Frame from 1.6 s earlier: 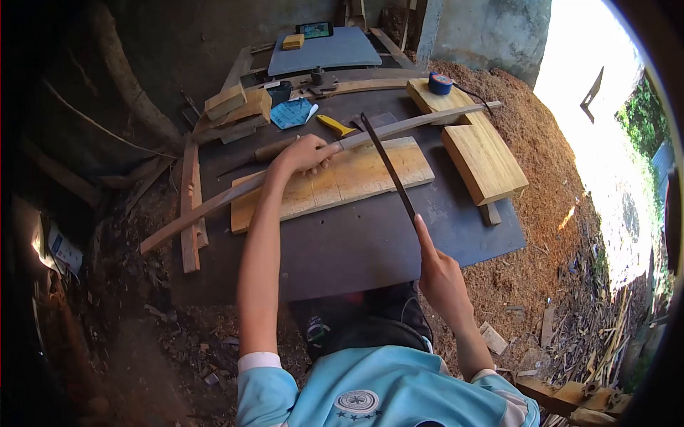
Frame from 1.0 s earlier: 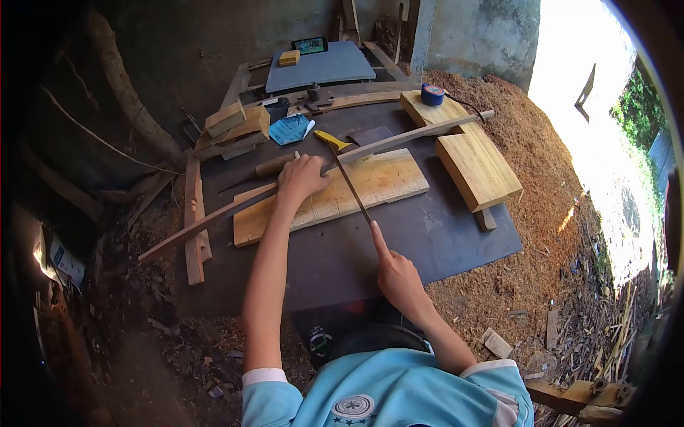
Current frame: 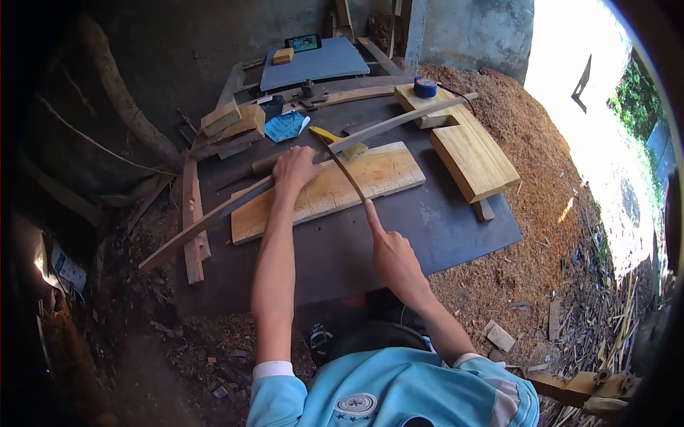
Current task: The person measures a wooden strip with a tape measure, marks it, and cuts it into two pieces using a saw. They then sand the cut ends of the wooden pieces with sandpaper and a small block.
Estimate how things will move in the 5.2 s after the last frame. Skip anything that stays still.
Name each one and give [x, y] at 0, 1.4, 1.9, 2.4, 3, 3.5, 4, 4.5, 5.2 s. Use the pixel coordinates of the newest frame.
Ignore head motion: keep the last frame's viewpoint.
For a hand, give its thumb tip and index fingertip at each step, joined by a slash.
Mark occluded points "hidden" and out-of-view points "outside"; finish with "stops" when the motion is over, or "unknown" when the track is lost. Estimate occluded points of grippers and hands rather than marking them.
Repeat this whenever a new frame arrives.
hacksaw blade: [343, 169] [309, 130] [342, 172] [403, 186] [437, 202] stops
long wooden strip: [318, 155] [310, 176] [310, 177] [314, 176] [317, 164] [338, 221] [342, 228] [359, 247] [341, 248]
left hand: [315, 174]/[312, 168] [323, 177]/[316, 172] [322, 175]/[316, 174] [328, 177]/[318, 174] [309, 176]/[300, 176] [321, 236]/[314, 227] [331, 241]/[320, 237] [326, 271]/[299, 267] [158, 206]/[184, 141]
right hand: [385, 250]/[373, 203] [346, 187]/[331, 150] [386, 240]/[370, 198] [426, 266]/[429, 221] [436, 156]/[438, 148] [518, 124]/[508, 134] [504, 144]/[496, 156] [526, 182]/[517, 193] [516, 178]/[504, 191]

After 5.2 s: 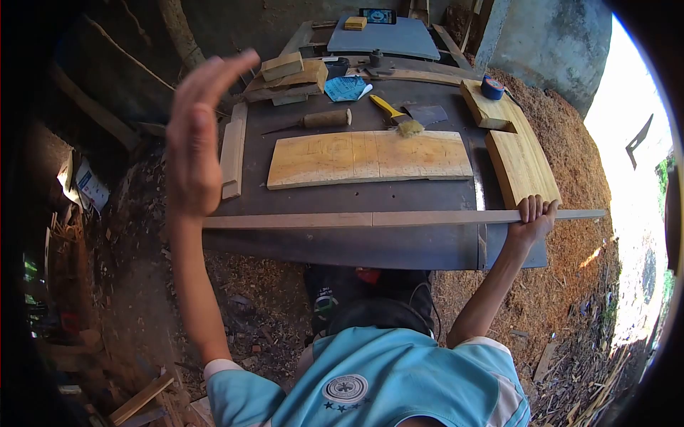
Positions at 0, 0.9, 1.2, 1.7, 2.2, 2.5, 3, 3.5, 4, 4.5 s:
hacksaw blade: [480, 201] [480, 201] [481, 204] [499, 214] [401, 99] [403, 127] [403, 130] [408, 146] [407, 140] [405, 132]
long wooden strip: [374, 219] [383, 140] [374, 128] [375, 138] [387, 137] [384, 138] [388, 138] [392, 138] stops
left hand: [208, 113]/[250, 62] [372, 151]/[354, 152] [401, 137]/[387, 126] [395, 141]/[384, 142] [393, 126]/[376, 139] [389, 128]/[377, 140] [388, 127]/[375, 140] [387, 125]/[374, 142] stops
right hand: [560, 202]/[546, 211] [489, 215]/[507, 205] [485, 263]/[500, 244] [499, 291]/[497, 281] [408, 163]/[417, 129] [417, 212]/[422, 168] [418, 214]/[420, 169] [415, 210]/[423, 176] [417, 211]/[424, 175] [421, 244]/[427, 199]

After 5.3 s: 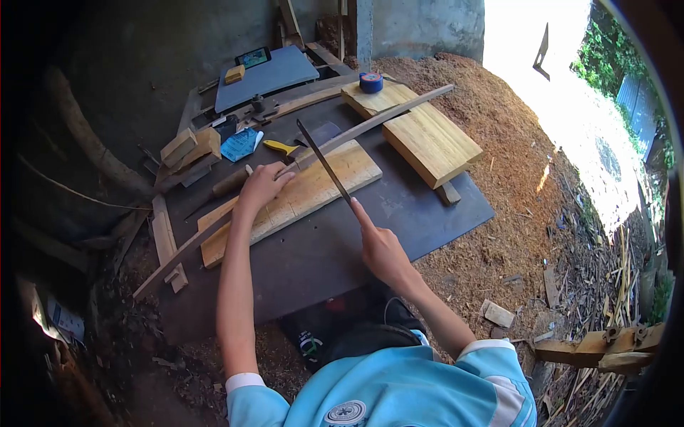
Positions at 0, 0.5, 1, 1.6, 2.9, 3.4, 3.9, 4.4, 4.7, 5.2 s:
hacksaw blade: [325, 162] [289, 149] [274, 138] [308, 182] [297, 171] [304, 181] [294, 173] [300, 178] [282, 161] [316, 197]
long wooden strip: [296, 165] [292, 169] [287, 171] [283, 167] [286, 180] stops
left hand: [293, 173]/[283, 179] [289, 165]/[285, 178] [285, 161]/[281, 181] [276, 158]/[273, 178] [280, 170]/[278, 185] [279, 170]/[279, 188] stops
right hand: [365, 238]/[359, 198] [330, 219]/[317, 174] [313, 191]/[301, 155] [358, 251]/[339, 212] [332, 216]/[338, 217] [343, 235]/[342, 227] [320, 210]/[319, 200] [343, 230]/[342, 222] [326, 213]/[325, 205] [353, 244]/[351, 236]

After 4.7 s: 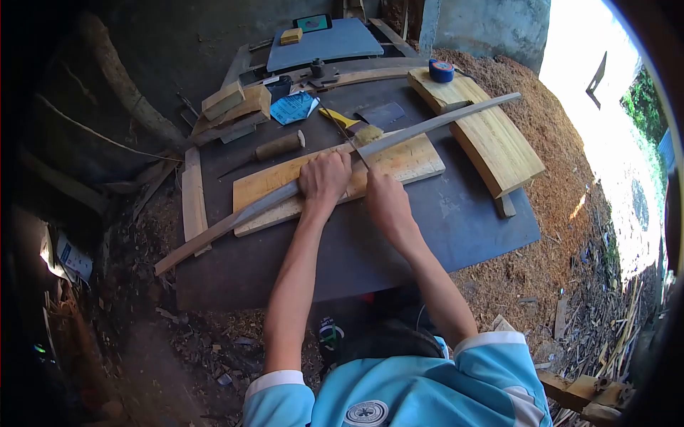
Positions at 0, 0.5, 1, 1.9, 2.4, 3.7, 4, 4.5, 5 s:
hacksaw blade: [344, 135] [376, 182] [367, 170] [482, 208] [472, 201] stops
long wooden strip: [346, 158] [347, 158] [350, 158] [347, 153] [356, 173] [222, 251] [177, 88] [114, 157] [70, 200]
shorter wooden strip: hidden hidden hidden hidden hidden [577, 110] [569, 153] [435, 79] [359, 187]
left hand: [342, 150]/[334, 169] [340, 148]/[332, 166] [341, 151]/[333, 170] [343, 146]/[333, 165] [344, 191]/[326, 185] [307, 209]/[286, 193] [220, 72]/[217, 69] unknown
right hand: [383, 201]/[384, 191] [407, 241]/[407, 231] [397, 228]/[396, 219] [495, 263]/[499, 268] [534, 131]/[556, 117] unknown

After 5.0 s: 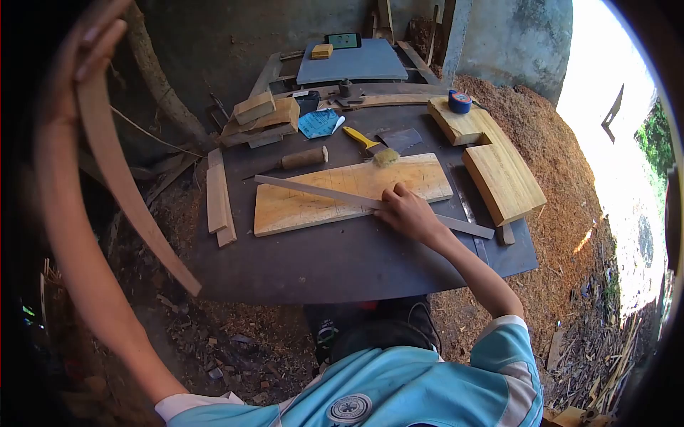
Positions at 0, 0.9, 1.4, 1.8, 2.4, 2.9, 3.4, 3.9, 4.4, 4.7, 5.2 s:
long wooden strip: [118, 176] [272, 223] [261, 224] [260, 224] [261, 218] [260, 245] [262, 261] [278, 252] [275, 225] [265, 229] [266, 227]
shorter wooden strip: [374, 204] [401, 188] [401, 188] [401, 188] [478, 175] [510, 174] [513, 180] stops
dark sandpaper sheet: [401, 139] [376, 157] [360, 163] [384, 191] [508, 212] [513, 178] [473, 164] [381, 173] [395, 163] [380, 173] [379, 169]
right hand: [378, 212]/[388, 200] [379, 172]/[374, 160] [367, 182]/[359, 164] [391, 206]/[379, 188] [505, 240]/[502, 209] [515, 194]/[518, 175] [468, 180]/[475, 148] [383, 188]/[374, 168] [398, 171]/[387, 147] [379, 187]/[369, 158] [375, 182]/[370, 165]

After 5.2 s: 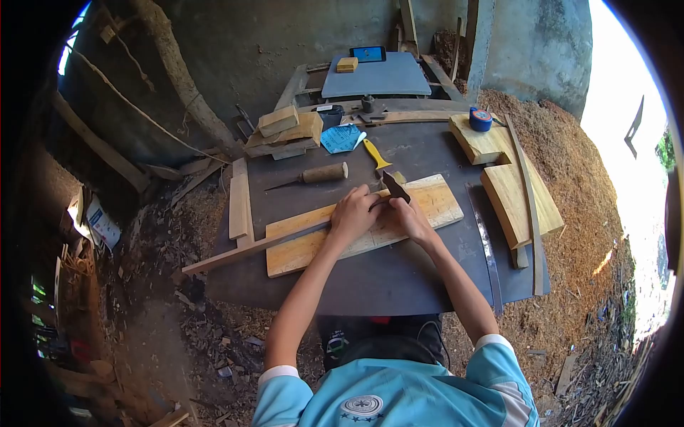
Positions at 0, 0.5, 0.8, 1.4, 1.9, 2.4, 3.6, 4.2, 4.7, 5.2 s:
long wooden strip: [283, 238] [289, 231] [289, 231] [309, 241] [297, 233] [289, 229] [286, 229] [281, 230] [280, 234] [281, 219]
dark sandpaper sheet: [395, 188] [394, 180] [396, 182] [425, 214] [415, 195] [390, 190] [393, 177] [387, 183] [386, 178] [388, 168]
small wooden block: [278, 121] [278, 121] [287, 117] [355, 212] [359, 232] [358, 223] [368, 232] stops
left hand: [379, 207]/[379, 199] [320, 152]/[317, 138] [290, 128]/[279, 108] [365, 229]/[355, 199] [358, 219]/[367, 205] [364, 237]/[368, 193] [388, 200]/[376, 201] [385, 202]/[376, 203] [385, 198]/[377, 198] [385, 185]/[377, 184]
right hand: [391, 201]/[387, 183] [389, 206]/[378, 190] [389, 208]/[380, 195] [422, 243]/[413, 231] [412, 204]/[409, 183] [395, 206]/[380, 176] [398, 182]/[388, 166] [399, 181]/[381, 171] [388, 183]/[383, 162] [388, 171]/[380, 156]

